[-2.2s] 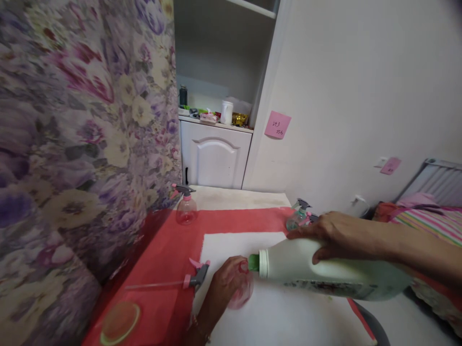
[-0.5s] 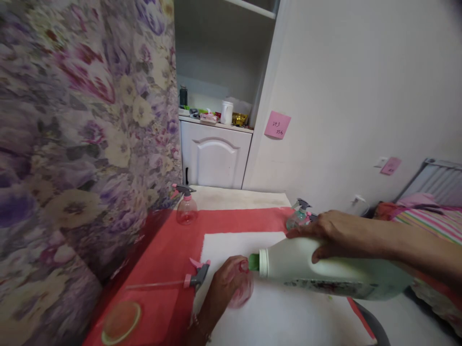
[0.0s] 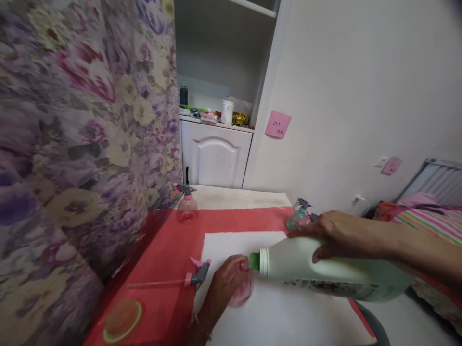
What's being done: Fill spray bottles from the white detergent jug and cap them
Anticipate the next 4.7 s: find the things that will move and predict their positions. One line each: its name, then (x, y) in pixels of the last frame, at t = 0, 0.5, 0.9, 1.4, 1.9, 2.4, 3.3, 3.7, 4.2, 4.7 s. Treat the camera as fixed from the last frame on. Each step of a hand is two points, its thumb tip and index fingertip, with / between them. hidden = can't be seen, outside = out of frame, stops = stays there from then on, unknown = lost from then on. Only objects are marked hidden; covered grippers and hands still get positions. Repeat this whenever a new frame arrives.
white detergent jug: (330, 268) (330, 289) (286, 238) (259, 218) stops
round pink spray bottle: (240, 286) (240, 285) (240, 283) (239, 283) (245, 281) (254, 289) (259, 292) (253, 295) stops
grey and pink spray head with tube: (199, 274) (199, 274) (199, 274) (199, 274) (199, 274) (199, 274) (198, 273) (192, 273) (217, 248) (220, 245)
left hand: (246, 270)/(248, 262) (238, 265)/(246, 259) (235, 266)/(241, 257) (237, 306)/(236, 261) (252, 296)/(244, 263) (258, 313)/(248, 271) (207, 286)/(208, 273) (189, 283)/(197, 272) (232, 259)/(226, 255) (267, 258)/(244, 245)
right hand: (312, 259)/(287, 235) (317, 271)/(296, 246) (298, 219)/(298, 203) (262, 223)/(274, 209) (259, 298)/(260, 266) (254, 317)/(257, 269) (257, 309)/(260, 275) (257, 318)/(257, 271) stops

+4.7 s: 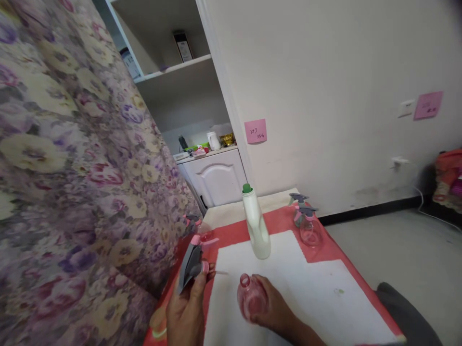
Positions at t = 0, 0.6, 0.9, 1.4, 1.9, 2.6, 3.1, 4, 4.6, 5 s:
round pink spray bottle: (251, 298) (252, 298) (253, 298) (256, 299) (257, 298) (254, 308) (250, 308) stops
grey and pink spray head with tube: (192, 263) (216, 265) (236, 270) (240, 272) (242, 272) (241, 273) (242, 271) (241, 267) (243, 267) (241, 272)
left hand: (204, 271)/(203, 262) (225, 271)/(224, 264) (244, 279)/(240, 264) (251, 276)/(246, 276) (251, 279)/(249, 273) (250, 285)/(247, 278) (237, 282)/(243, 270) (244, 273)/(247, 280) (243, 271)/(247, 273) (240, 270)/(244, 267)
right hand: (255, 317)/(254, 278) (255, 316)/(253, 277) (255, 320)/(253, 277) (255, 322)/(254, 277) (255, 317)/(254, 276) (251, 287)/(246, 278) (247, 284)/(244, 280) (252, 297)/(250, 280) (244, 286)/(242, 279) (243, 285)/(240, 282)

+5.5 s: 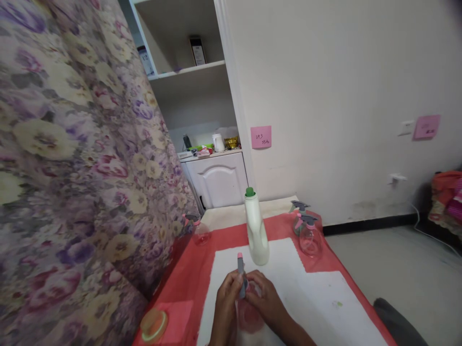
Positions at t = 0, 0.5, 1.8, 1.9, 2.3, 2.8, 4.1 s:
left hand: (243, 275)/(249, 272) (243, 275)/(246, 279) (244, 275)/(246, 277) (244, 276)/(246, 277) (244, 276)/(244, 275) (244, 275)/(246, 277) (239, 296)/(244, 290)
right hand: (243, 291)/(241, 286) (242, 291)/(242, 284) (240, 288)/(246, 284) (241, 289)/(243, 282) (243, 291)/(242, 280) (242, 290)/(244, 283) (257, 314)/(260, 286)

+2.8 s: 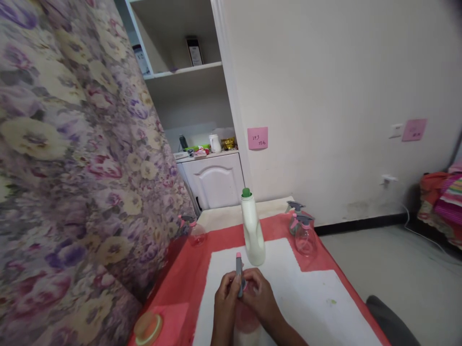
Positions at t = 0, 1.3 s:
left hand: (240, 275)/(243, 277) (236, 296)/(241, 291)
right hand: (238, 290)/(241, 284) (254, 315)/(256, 286)

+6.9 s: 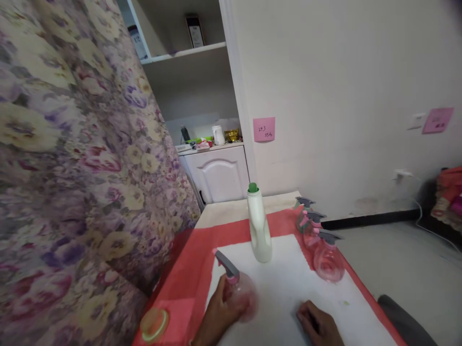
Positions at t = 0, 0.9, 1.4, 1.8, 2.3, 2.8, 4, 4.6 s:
pink spray bottle with grey trigger: (240, 293) (247, 310) (249, 310) stops
left hand: (247, 302)/(240, 276) (240, 335)/(241, 290) (233, 304)/(236, 285) (246, 295)/(244, 285) (245, 293)/(245, 280) (250, 294)/(247, 281) (246, 295)/(247, 283) (247, 298)/(246, 283)
right hand: (297, 313)/(302, 325) (246, 343)/(250, 288) (247, 331)/(251, 290) (254, 335)/(252, 291) (254, 334)/(252, 290) (253, 335)/(251, 289) (251, 333)/(251, 288) (244, 332)/(249, 291)

